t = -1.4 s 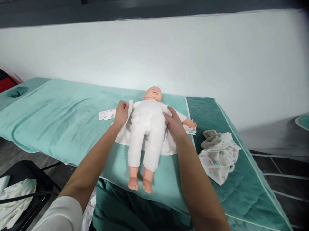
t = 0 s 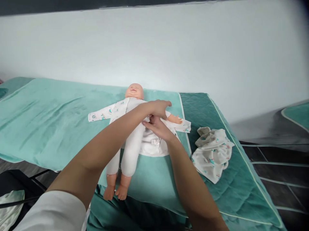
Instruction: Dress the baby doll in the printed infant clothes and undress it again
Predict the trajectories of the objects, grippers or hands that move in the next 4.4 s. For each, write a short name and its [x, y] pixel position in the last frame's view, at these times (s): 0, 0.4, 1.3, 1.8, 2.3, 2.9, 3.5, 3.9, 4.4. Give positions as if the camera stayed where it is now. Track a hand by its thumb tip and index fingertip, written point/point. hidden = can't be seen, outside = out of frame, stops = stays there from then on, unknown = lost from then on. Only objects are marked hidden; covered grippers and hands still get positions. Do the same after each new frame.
printed infant jacket: [152, 138] [154, 137] [156, 127] [152, 130] [127, 121] [132, 121] [133, 122] [129, 122] [131, 121]
left hand: [163, 117]/[170, 106] [160, 113]/[168, 109] [151, 109]/[153, 110] [152, 109]/[156, 109] [114, 113]/[116, 113] [111, 146]/[114, 143] [109, 147]/[110, 149] [108, 133]/[111, 128] [117, 117]/[122, 118]
right hand: [142, 121]/[144, 114] [154, 121]/[152, 122] [196, 105]/[187, 110] [160, 122]/[154, 113] [144, 127]/[140, 115] [147, 147]/[151, 141] [155, 148]/[156, 141] [152, 139]/[152, 131] [138, 103]/[138, 106]

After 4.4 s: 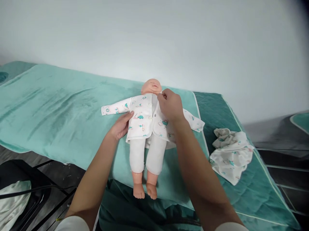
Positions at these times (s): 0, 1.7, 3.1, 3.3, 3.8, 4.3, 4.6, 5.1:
baby doll: [150, 125] [154, 120] stops
printed infant jacket: [149, 117] [155, 110] [154, 109] [156, 109] [156, 109] [156, 108] [176, 114] [175, 115]
left hand: [134, 112]/[139, 113] [142, 106]/[143, 105] unknown
right hand: [159, 98]/[160, 102] [171, 110]/[172, 111] [199, 121]/[208, 117] [181, 133]/[192, 124] [172, 136]/[171, 131] [171, 132]/[169, 124] [186, 122]/[183, 123] [186, 133]/[192, 127]

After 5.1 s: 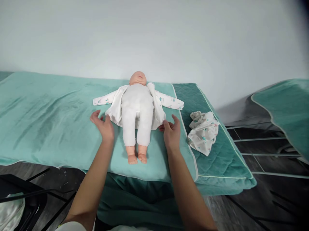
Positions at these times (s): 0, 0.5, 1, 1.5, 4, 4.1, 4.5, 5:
printed infant pants: [203, 132] [202, 138] [213, 140] [141, 171] [125, 155] [122, 152] [130, 158] [138, 169]
left hand: [108, 117]/[101, 112] [119, 125]/[123, 124] [117, 127]/[122, 125] [142, 130]/[128, 109] [120, 144]/[126, 124] [115, 134]/[121, 113] [137, 135]/[138, 128] [144, 154]/[145, 151]
right hand: [165, 120]/[171, 115] [194, 125]/[191, 120] [200, 129]/[206, 129] [122, 126]/[143, 109] unknown

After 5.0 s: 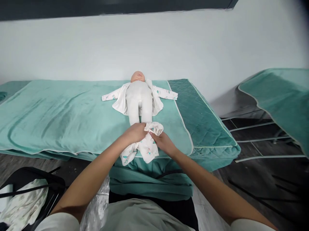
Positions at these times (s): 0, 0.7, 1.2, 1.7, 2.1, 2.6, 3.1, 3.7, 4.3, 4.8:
printed infant pants: [144, 144] [142, 128] [140, 120] [137, 121] [136, 119] [138, 119] [137, 119] [141, 118] [148, 131] [144, 136]
left hand: [148, 131]/[148, 130] [147, 116]/[147, 110] [143, 105]/[142, 103] [138, 106]/[137, 104] [137, 99]/[134, 101] [140, 104]/[137, 103] [134, 100]/[133, 102] [137, 104]/[138, 106] [143, 130]/[142, 128] [131, 140]/[131, 139]
right hand: [149, 132]/[147, 129] [157, 115]/[156, 117] [154, 108]/[155, 105] [136, 106]/[139, 107] [137, 106]/[139, 105] [137, 104]/[139, 107] [136, 113]/[134, 110] [137, 107]/[137, 108] [138, 119]/[135, 119] [139, 124]/[138, 124]

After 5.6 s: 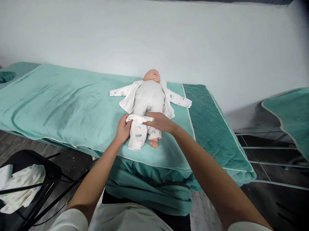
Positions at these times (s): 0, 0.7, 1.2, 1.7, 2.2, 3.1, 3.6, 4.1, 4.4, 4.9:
printed infant jacket: [130, 98] [130, 98] [130, 98] [130, 98] [131, 93] [127, 97] [131, 85] stops
printed infant pants: [142, 130] [142, 121] [145, 123] [147, 122] [145, 124] [145, 124] [147, 120] [147, 120] [148, 115] [149, 109]
left hand: [132, 119]/[133, 118] [133, 107]/[135, 106] [133, 113]/[133, 110] [135, 113]/[133, 110] [128, 94]/[126, 94] [117, 96]/[115, 98] [139, 101]/[137, 102] [142, 105]/[139, 106] [138, 95]/[135, 99] [137, 89]/[135, 91]
right hand: [143, 122]/[149, 123] [146, 110]/[148, 111] [154, 113]/[156, 111] [159, 100]/[161, 100] [171, 100]/[173, 101] [185, 110]/[187, 108] [160, 104]/[160, 104] [151, 108]/[156, 110] [162, 100]/[164, 106] [167, 94]/[168, 95]

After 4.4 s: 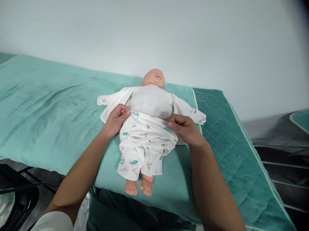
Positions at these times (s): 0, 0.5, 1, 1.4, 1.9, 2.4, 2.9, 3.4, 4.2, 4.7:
printed infant pants: [145, 139] [146, 131] [145, 132] [146, 132] [146, 132] [147, 132] [147, 131] [148, 131] [145, 132] [146, 129]
left hand: [130, 110]/[127, 113] [131, 100]/[128, 103] [133, 104]/[131, 106] [131, 112]/[131, 107] [134, 112]/[132, 110] [138, 109]/[137, 107] [131, 101]/[136, 105] [132, 110]/[133, 104] [148, 97]/[144, 96] [139, 93]/[134, 93]
right hand: [166, 123]/[169, 129] [173, 110]/[175, 111] [167, 120]/[168, 114] [166, 119]/[168, 116] [160, 123]/[164, 115] [162, 115]/[167, 114] [167, 116]/[168, 112] [168, 112]/[172, 110] [156, 107]/[159, 106] [165, 101]/[165, 105]

